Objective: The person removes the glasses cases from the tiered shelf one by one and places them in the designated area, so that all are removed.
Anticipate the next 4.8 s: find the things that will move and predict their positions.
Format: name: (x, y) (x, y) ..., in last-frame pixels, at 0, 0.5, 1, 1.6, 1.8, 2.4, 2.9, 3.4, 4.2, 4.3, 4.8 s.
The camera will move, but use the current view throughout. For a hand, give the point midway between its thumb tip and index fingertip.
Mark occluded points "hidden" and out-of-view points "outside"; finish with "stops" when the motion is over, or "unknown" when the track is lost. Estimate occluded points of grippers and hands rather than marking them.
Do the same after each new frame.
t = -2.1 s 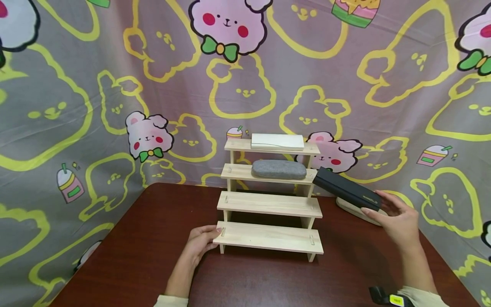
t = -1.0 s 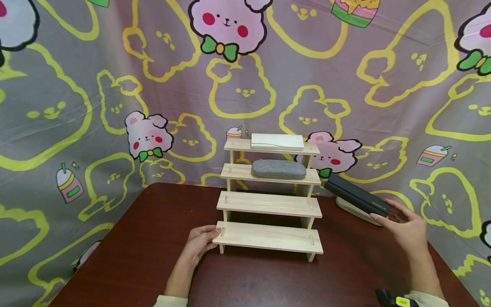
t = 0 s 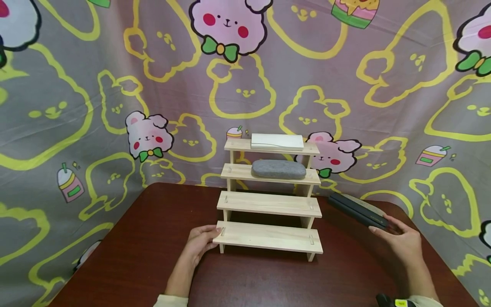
black rectangular glasses case: (358, 212) (357, 217) (356, 221) (355, 223) (355, 223) (357, 224) (359, 226) stops
right hand: (379, 223) (378, 228) (376, 229) (376, 232) (376, 233) (378, 234) stops

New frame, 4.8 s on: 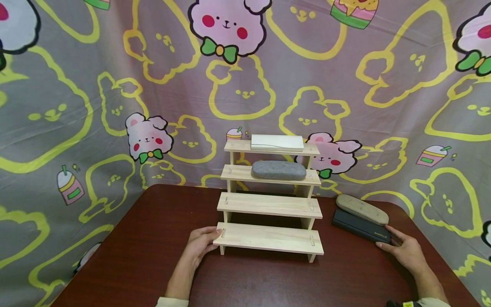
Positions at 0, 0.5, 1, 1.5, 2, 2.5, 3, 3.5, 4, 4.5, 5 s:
right hand: (382, 235) (384, 233) (389, 229) (385, 216) (381, 205) (375, 199) (360, 197) (346, 196) (332, 194) (319, 188) (315, 178)

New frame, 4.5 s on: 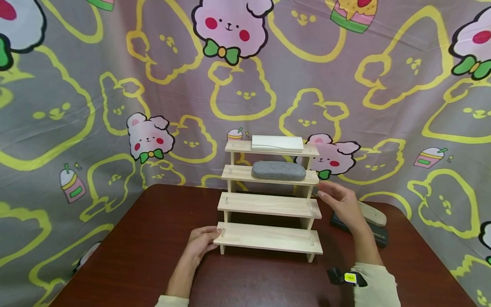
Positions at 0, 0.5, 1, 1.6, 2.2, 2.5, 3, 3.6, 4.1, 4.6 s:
right hand: (319, 188) (315, 178) (308, 170) (298, 168) (294, 171) stops

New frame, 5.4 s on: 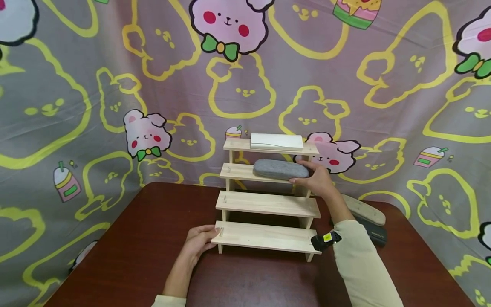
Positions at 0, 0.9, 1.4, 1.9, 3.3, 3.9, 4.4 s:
gray oval glasses case: (281, 170) (290, 170) (297, 169) (304, 172) (316, 176) (327, 177) (337, 181)
right hand: (294, 172) (303, 173) (310, 173) (318, 175) (330, 180) (342, 183) (352, 186)

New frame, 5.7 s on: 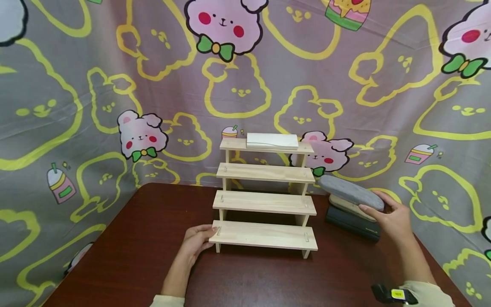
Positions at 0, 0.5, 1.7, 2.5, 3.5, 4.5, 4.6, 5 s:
gray oval glasses case: (351, 193) (355, 199) (362, 220) (360, 232) (355, 241) stops
right hand: (365, 199) (371, 207) (379, 225) (377, 236) (370, 245) (371, 250) stops

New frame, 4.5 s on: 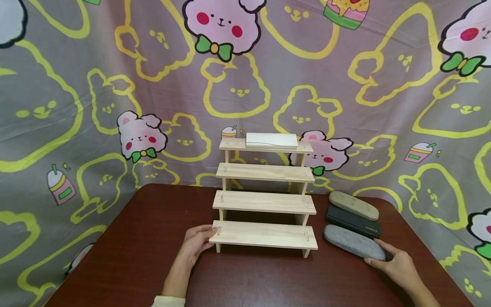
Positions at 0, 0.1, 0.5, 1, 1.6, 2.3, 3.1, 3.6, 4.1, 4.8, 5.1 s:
right hand: (371, 249) (371, 250) (373, 250) (373, 250) (375, 245) (367, 222) (345, 207) (337, 187) (323, 166) (309, 152) (304, 149)

